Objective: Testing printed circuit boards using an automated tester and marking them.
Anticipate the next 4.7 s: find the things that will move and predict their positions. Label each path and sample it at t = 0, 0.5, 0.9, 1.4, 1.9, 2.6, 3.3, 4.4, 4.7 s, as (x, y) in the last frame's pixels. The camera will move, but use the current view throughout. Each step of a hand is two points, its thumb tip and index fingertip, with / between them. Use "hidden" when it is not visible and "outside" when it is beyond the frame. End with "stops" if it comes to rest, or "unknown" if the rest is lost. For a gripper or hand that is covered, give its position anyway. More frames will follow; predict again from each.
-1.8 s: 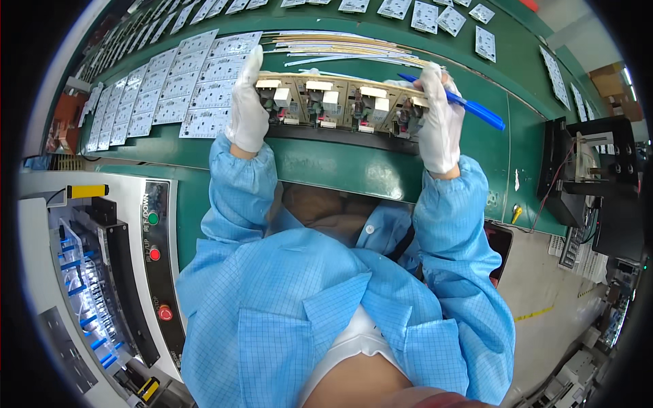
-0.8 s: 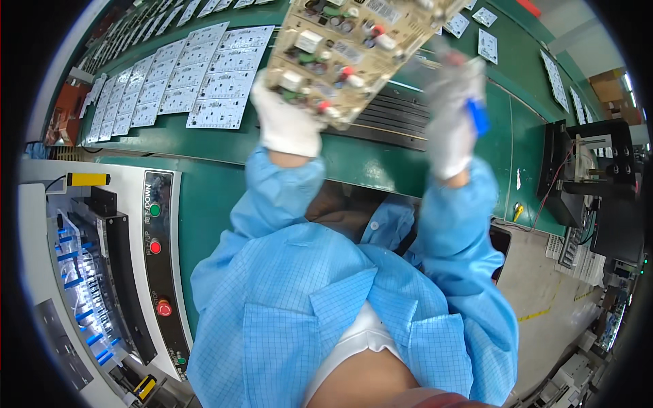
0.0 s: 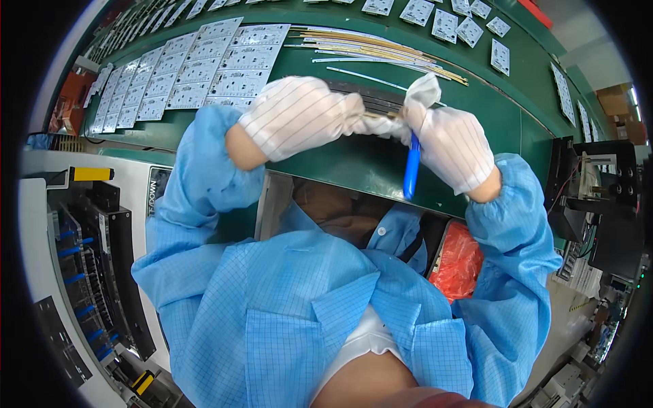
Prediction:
blue marker pen: (412, 163) (474, 72) (563, 94) (528, 71) (516, 84) (548, 85) (548, 89) (521, 173) (513, 160)
four-board circuit panel: (563, 94) (563, 94) (563, 94) (563, 94) (563, 94) (563, 94) (561, 78) (530, 128) (523, 124)
pair of small circuit boards: hidden (341, 81) (347, 73) (325, 35) (531, 12) (513, 37) stops
pair of small circuit boards: hidden (435, 95) (506, 81) (545, 60) (517, 67) stops
thin white edge strip: hidden hidden (383, 182) (383, 182) hidden hidden (443, 205) (353, 48) (353, 48)
thin tan edge strip: hidden (375, 136) (375, 136) (375, 136) (375, 136) (375, 136) (375, 136) (416, 139) (439, 133)
left hand: (352, 117)/(341, 107) (336, 43)/(369, 37) (327, 43)/(353, 27) outside (534, 17)/(528, 8) (545, 31)/(541, 25) (431, 206)/(443, 191) (447, 161)/(448, 133) (464, 137)/(453, 135)
right hand: (411, 128)/(411, 113) (450, 55)/(446, 47) (540, 60)/(534, 56) (534, 59)/(541, 66) (516, 68)/(522, 73) (555, 78)/(562, 84) (557, 96)/(561, 93) (540, 161)/(541, 156) (532, 156)/(533, 152)

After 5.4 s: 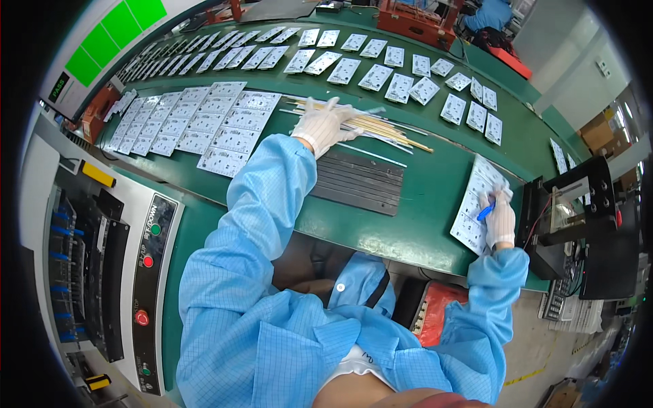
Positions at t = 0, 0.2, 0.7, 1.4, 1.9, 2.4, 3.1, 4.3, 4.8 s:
blue marker pen: (487, 211) (489, 223) (485, 270) (369, 186) (235, 179) (97, 248) (94, 269) (208, 344) (217, 258)
four-board circuit panel: hidden hidden (66, 277) (80, 258) (66, 264) (177, 328) (190, 324) (190, 324) (161, 258)
four-board circuit panel: (480, 204) (471, 216) (463, 226) (297, 129) (156, 157) (73, 270) (82, 278) (75, 283) hidden
left hand: (358, 132)/(356, 113) (353, 134)/(352, 121) (219, 134)/(254, 95) (88, 272)/(77, 262) (72, 282)/(68, 277) (200, 327)/(185, 321) (143, 359)/(134, 351) (161, 383)/(145, 384) (169, 334)/(156, 325)
right hand: (483, 195)/(493, 192) (485, 213)/(497, 214) (486, 246)/(491, 223) (349, 157)/(344, 151) (209, 163)/(208, 163) (86, 250)/(79, 239) (85, 278)/(86, 267) (184, 323)/(173, 315) (186, 248)/(180, 248)

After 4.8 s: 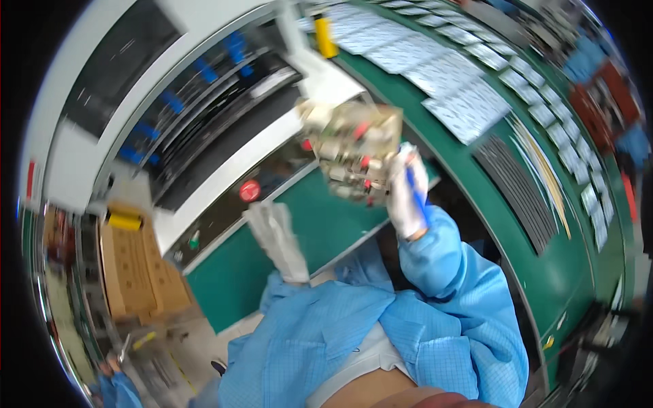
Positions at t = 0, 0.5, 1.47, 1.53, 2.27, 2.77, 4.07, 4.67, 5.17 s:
blue marker pen: (416, 194) (562, 282) (570, 272) (572, 268) (600, 276) (572, 242) (587, 243) (545, 242) (589, 232)
four-board circuit panel: (352, 151) (543, 203) (570, 192) (570, 194) (565, 201) (532, 190) (575, 182) (544, 200) hidden
left hand: (269, 223)/(259, 204) (488, 135)/(514, 143) (542, 129)/(557, 145) (542, 130)/(558, 148) (538, 133)/(548, 148) (505, 115)/(506, 118) (508, 119)/(507, 107) (530, 184)/(528, 177) (478, 103)/(497, 97)
right hand: (392, 163)/(378, 157) (552, 227)/(576, 229) (568, 232)/(576, 227) (576, 236)/(586, 230) (612, 260)/(603, 268) (561, 220)/(572, 211) (596, 210)/(592, 207) (548, 221)/(556, 221) (590, 212)/(588, 216)

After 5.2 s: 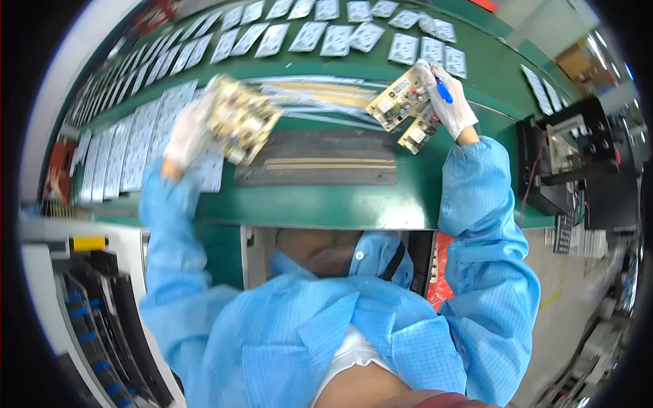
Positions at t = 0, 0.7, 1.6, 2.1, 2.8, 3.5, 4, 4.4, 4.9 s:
blue marker pen: (442, 89) (465, 95) (469, 92) (478, 86) (492, 70) (510, 68) (490, 54) (461, 37) (386, 7)
four-board circuit panel: (536, 89) (536, 89) (536, 89) (536, 89) (536, 89) (537, 85) (545, 96) (525, 45) (327, 91)
pair of small circuit boards: (240, 119) (348, 26) (477, 48) (472, 43) (472, 43) (472, 43) (472, 43) (472, 43) hidden
pair of small circuit boards: (408, 108) (488, 74) (481, 72) (478, 69) (479, 70) (480, 72) (480, 72) (480, 72) hidden
pair of tan edge strips: (329, 163) (329, 163) (345, 167) (354, 170) (360, 109) (340, 117) hidden hidden hidden
left hand: (209, 119)/(216, 92) outside (486, 52)/(472, 44) (384, 177)/(375, 137) (393, 111)/(389, 103) (334, 171)/(335, 156) (355, 155)/(354, 142) (364, 148)/(361, 134) (209, 242)/(203, 227)
right hand: (422, 70)/(426, 72) (463, 81)/(471, 86) (475, 84)/(479, 83) (481, 80)/(486, 81) (494, 63)/(496, 62) (510, 65)/(519, 70) (557, 143)/(561, 140) (520, 41)/(529, 45) (360, 17)/(358, 17)

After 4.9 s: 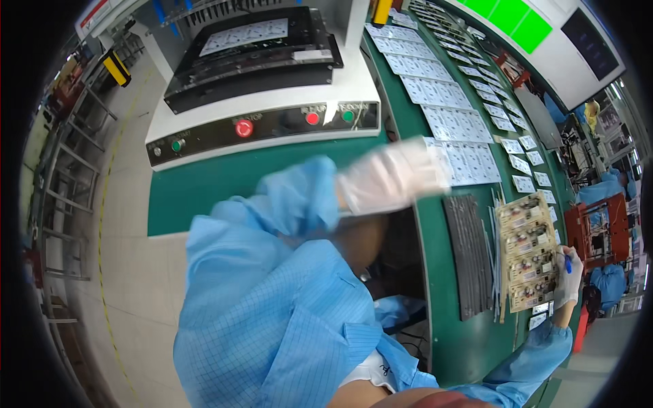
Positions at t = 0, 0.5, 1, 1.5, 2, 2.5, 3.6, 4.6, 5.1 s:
blue marker pen: (568, 264) (378, 175) (296, 230) (332, 203) (361, 214) (384, 229) (262, 38) (368, 165) (292, 174)
four-board circuit panel: (245, 36) (259, 29) (236, 52) (216, 184) (228, 194) stops
four-board circuit panel: (529, 252) (370, 143) (345, 193) (323, 191) (332, 194) (344, 181) (232, 39) (249, 35) (249, 35)
left hand: (423, 187)/(441, 183) (252, 35)/(261, 28) (184, 62)/(191, 48) (215, 196)/(219, 174) (192, 199)/(189, 177) (176, 140)/(171, 128) (184, 142)/(180, 130) (163, 152)/(157, 143) (156, 153)/(151, 141)
right hand: (559, 252)/(557, 250) (408, 148)/(407, 143) (318, 212)/(318, 211) (332, 185)/(333, 180) (354, 203)/(366, 181) (378, 197)/(381, 183) (247, 26)/(256, 24) (369, 130)/(371, 138) (287, 157)/(294, 143)

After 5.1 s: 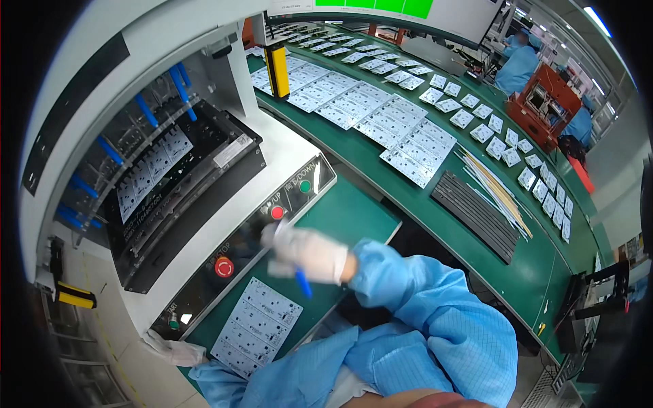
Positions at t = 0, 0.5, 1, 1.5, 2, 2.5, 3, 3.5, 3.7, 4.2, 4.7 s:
blue marker pen: (301, 277) (291, 334) (480, 257) (558, 290) (548, 277) (557, 267) (574, 279) (539, 248) (536, 262) (537, 264) (542, 231)
four-board circuit panel: (256, 328) (244, 325) (461, 198) (534, 204) (532, 217) (529, 223) (519, 221) (495, 217) (496, 224) stops
left hand: (158, 338)/(142, 329) (161, 340)/(141, 336) (419, 240)/(407, 201) (498, 165)/(510, 163) (505, 177)/(515, 176) (505, 181)/(514, 181) (492, 171)/(499, 176) (464, 157)/(466, 183) (474, 166)/(467, 185) (473, 163)/(473, 187) (467, 177)/(452, 176)
right hand: (283, 266)/(279, 249) (270, 322)/(265, 313) (484, 229)/(461, 207) (560, 269)/(568, 262) (553, 251)/(563, 244) (563, 251)/(559, 253) (581, 260)/(575, 257) (536, 229)/(527, 236) (524, 244)/(533, 234) (539, 240)/(528, 239) (538, 209)/(526, 210)

